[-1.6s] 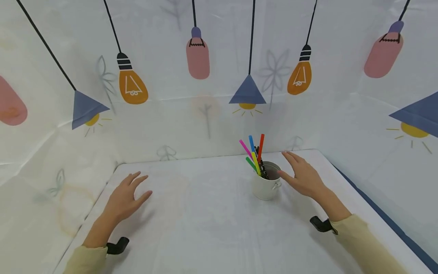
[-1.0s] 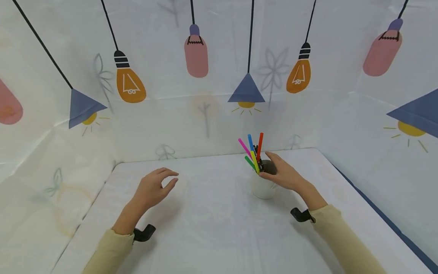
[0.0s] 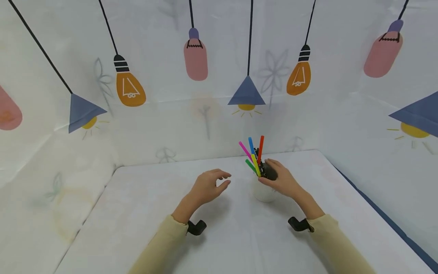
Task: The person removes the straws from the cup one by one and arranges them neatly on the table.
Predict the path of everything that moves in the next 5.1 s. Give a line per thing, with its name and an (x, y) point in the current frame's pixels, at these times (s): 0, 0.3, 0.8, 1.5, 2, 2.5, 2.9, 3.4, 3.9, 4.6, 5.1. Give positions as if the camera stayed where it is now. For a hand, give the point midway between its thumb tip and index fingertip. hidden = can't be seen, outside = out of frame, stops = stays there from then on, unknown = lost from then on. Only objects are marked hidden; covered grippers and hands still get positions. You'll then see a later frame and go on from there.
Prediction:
green straw: (250, 165) (250, 165) (251, 165) (249, 162) (238, 145) (217, 138) (225, 158) (234, 176) (235, 179) stops
left hand: (231, 181) (243, 173) (255, 169) (253, 169) (235, 143) (212, 121) (222, 140) (232, 159) (233, 166) (235, 169) (236, 169)

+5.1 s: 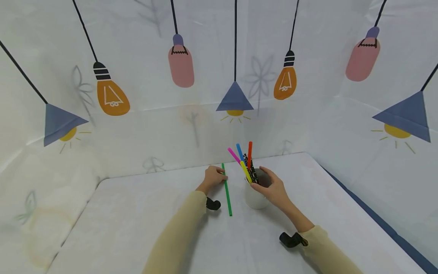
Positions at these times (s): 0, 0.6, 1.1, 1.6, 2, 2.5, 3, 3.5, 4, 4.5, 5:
yellow straw: (246, 171) (246, 171) (246, 171) (246, 171) (246, 171) (248, 171) (242, 169) (232, 158) (206, 156) (206, 180) (210, 189)
left hand: (227, 176) (228, 176) (227, 176) (224, 176) (237, 174) (252, 175) (244, 170) (229, 155) (205, 144) (204, 163) (208, 171)

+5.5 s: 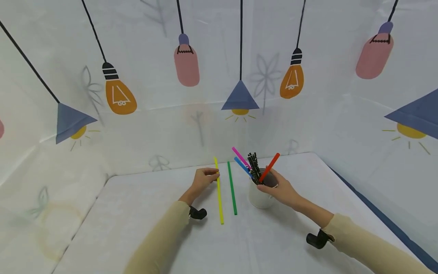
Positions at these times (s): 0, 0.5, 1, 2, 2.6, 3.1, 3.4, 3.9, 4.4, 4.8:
left hand: (219, 174) (224, 175) (225, 177) (226, 177) (222, 177) (224, 173) (232, 170) (240, 168) (250, 174) (248, 176)

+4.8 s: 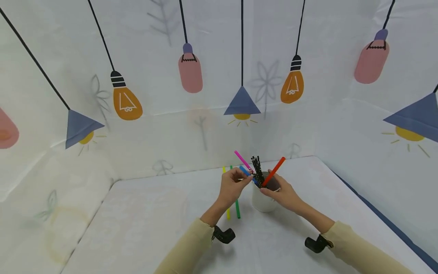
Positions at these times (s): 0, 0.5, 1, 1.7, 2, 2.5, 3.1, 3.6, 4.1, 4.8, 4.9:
blue straw: (248, 174) (245, 167) (229, 156) (211, 168) (211, 176) (212, 184) (215, 190) (215, 192) stops
left hand: (251, 179) (244, 166) (223, 148) (213, 149) (213, 157) (213, 166) (215, 172) (217, 177) stops

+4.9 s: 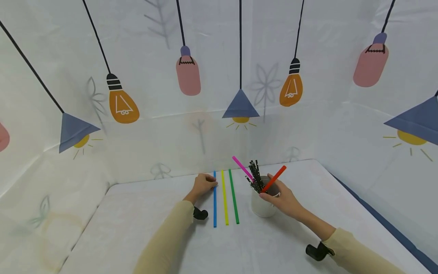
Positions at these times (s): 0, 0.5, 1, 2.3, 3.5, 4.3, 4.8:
pink straw: (243, 168) (243, 168) (243, 168) (243, 168) (210, 166) (200, 188) (201, 195)
left hand: (217, 184) (216, 183) (219, 179) (245, 169) (202, 150) (199, 170) (201, 178)

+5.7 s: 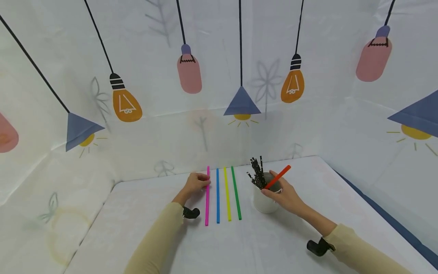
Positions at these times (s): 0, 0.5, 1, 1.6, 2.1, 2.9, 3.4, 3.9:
red straw: (278, 177) (278, 177) (278, 177) (278, 177) (278, 177) (278, 177) (257, 167) (252, 163)
left hand: (210, 182) (210, 183) (211, 184) (210, 183) (222, 173) (240, 183) (254, 173) (253, 166)

